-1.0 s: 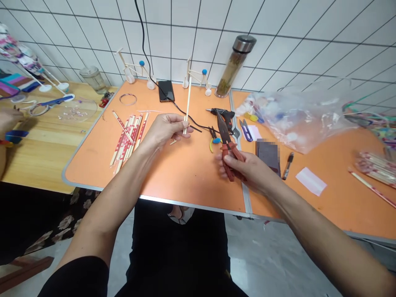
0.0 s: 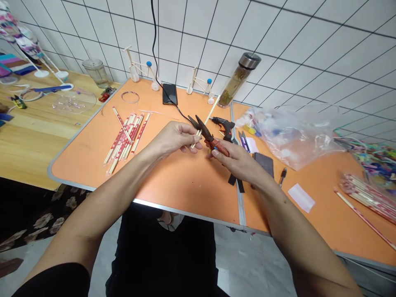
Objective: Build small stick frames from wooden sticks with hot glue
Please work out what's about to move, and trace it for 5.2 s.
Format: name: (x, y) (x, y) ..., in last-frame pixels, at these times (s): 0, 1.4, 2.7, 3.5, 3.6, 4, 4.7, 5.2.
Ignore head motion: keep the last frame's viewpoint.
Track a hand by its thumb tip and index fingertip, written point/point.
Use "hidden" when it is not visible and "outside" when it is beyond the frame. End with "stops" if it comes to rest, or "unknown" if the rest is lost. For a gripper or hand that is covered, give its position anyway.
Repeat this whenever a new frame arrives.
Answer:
long wooden stick: (207, 120) (206, 130) (208, 128) (209, 129) (208, 129) stops
right hand: (209, 150)/(206, 147) (208, 152)/(208, 154) (208, 151)/(210, 155) (209, 152)/(212, 156) (209, 152)/(212, 156) (209, 152)/(207, 153) stops

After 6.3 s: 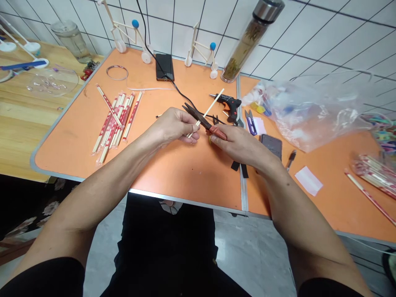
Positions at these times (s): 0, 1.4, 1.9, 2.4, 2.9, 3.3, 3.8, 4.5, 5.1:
red-handled needle-nose pliers: (208, 125) (209, 151) (207, 152) (207, 152) (207, 152) (199, 148) (209, 162) stops
short wooden stick: hidden (178, 100) (194, 116) (201, 122) (202, 119) (191, 145) (188, 144) (183, 142) (184, 131)
short wooden stick: hidden (176, 102) (194, 118) (202, 124) (204, 120) (192, 147) (188, 145) (182, 148) (182, 148)
left hand: (206, 129)/(199, 130) (187, 96)/(180, 100) (204, 111)/(194, 113) (208, 116)/(199, 123) (206, 107)/(193, 114) (192, 100)/(184, 105) unknown
right hand: (211, 137)/(216, 142) (213, 158)/(217, 157) (199, 131)/(198, 124) (203, 127)/(204, 129) (204, 127)/(204, 130) (199, 143)/(201, 151) (196, 145)/(197, 151) (191, 142)/(190, 148) (191, 130)/(189, 133)

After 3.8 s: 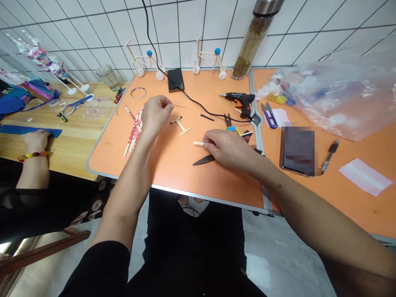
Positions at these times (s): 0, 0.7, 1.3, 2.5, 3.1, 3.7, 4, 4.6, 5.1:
short wooden stick: (199, 144) (195, 143) (196, 133) (198, 129) (199, 117) (191, 118) (189, 119) (190, 116) (191, 115)
right hand: (207, 143)/(209, 149) (203, 142)/(203, 147) (202, 131)/(201, 134) (203, 130)/(203, 133) (206, 123)/(197, 124) (195, 127)/(194, 130) (194, 126)/(195, 130) (194, 125)/(193, 127) (196, 123)/(194, 125)

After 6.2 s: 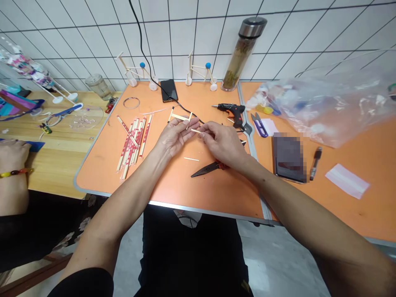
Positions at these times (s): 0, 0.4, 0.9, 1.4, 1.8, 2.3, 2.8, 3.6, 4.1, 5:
short wooden stick: (196, 131) (198, 132) (197, 132) (197, 132) (198, 135) (201, 140) (202, 140) (199, 138) (197, 139) (197, 140)
H-shaped wooden stick frame: (180, 117) (184, 119) (185, 120) (184, 121) (184, 123) (183, 127) (183, 133) (186, 137) (188, 141) (189, 142)
left hand: (189, 121)/(187, 120) (194, 124)/(190, 123) (193, 124)/(191, 125) (193, 125)/(191, 126) (193, 128)/(190, 129) (190, 133)/(189, 133) (185, 140)/(187, 138) (185, 137)/(189, 139) (183, 138)/(190, 142) (184, 139)/(191, 143)
right hand: (201, 133)/(198, 135) (204, 133)/(201, 135) (204, 133)/(200, 134) (204, 134)/(202, 136) (204, 135)/(203, 137) (207, 141)/(205, 143) (209, 140)/(208, 143) (207, 135)/(204, 140) (204, 137)/(203, 143) (205, 138)/(203, 144)

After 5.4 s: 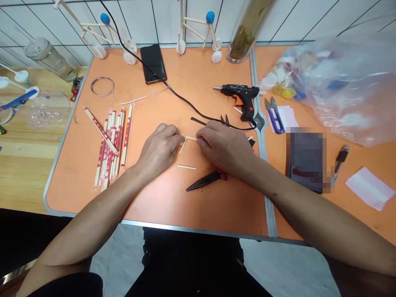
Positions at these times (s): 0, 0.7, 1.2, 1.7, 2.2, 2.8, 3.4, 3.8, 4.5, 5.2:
short wooden stick: (187, 167) (187, 167) (187, 167) (189, 164) (192, 155) (200, 149) (212, 139) (190, 156) (173, 153) (174, 158)
H-shaped wooden stick frame: (182, 143) (178, 142) (176, 141) (178, 144) (184, 151) (191, 162) (182, 148) (174, 138) (172, 134) (171, 133)
left hand: (176, 141)/(185, 143) (171, 136)/(179, 137) (167, 132)/(176, 132) (171, 140)/(179, 142) (183, 152)/(187, 155) (191, 148)/(189, 154) (171, 141)/(178, 137) (166, 130)/(169, 131) (164, 125)/(170, 127) (163, 123)/(168, 124)
right hand: (203, 137)/(201, 142) (217, 148)/(212, 149) (201, 160)/(199, 161) (199, 162)/(202, 168) (202, 154)/(199, 159) (193, 144)/(203, 148) (217, 143)/(214, 148) (198, 157)/(197, 162) (181, 155)/(182, 160) (202, 142)/(202, 143)

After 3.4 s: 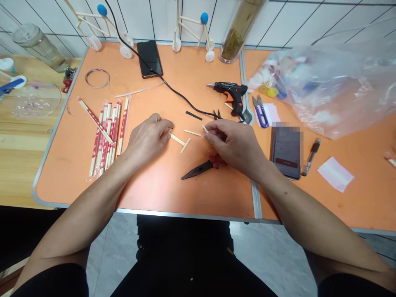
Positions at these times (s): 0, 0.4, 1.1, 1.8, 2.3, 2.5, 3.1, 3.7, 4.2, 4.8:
short wooden stick: (192, 133) (192, 133) (192, 133) (192, 132) (191, 134) (192, 134) (186, 131) (180, 122) (156, 113) (159, 117)
short wooden stick: (205, 130) (185, 147) (169, 144) (170, 149) stops
H-shaped wooden stick frame: (178, 140) (170, 131) (168, 127) (167, 125) (169, 131) (169, 131) (169, 131) (169, 131) (176, 140) (171, 127)
left hand: (167, 133)/(173, 130) (162, 122)/(165, 124) (161, 118)/(166, 120) (159, 116)/(164, 117) (170, 119)/(174, 118) (167, 117)/(171, 117) (192, 127)/(184, 131) (179, 109)/(167, 119) (160, 97)/(151, 103) (159, 105)/(154, 104)
right hand: (210, 134)/(208, 139) (193, 148)/(192, 153) (177, 146)/(177, 152) (196, 134)/(196, 135) (198, 133)/(199, 134) (200, 133)/(200, 135) (192, 134)/(186, 131) (197, 126)/(190, 124) (185, 132)/(181, 136) (178, 117)/(170, 117)

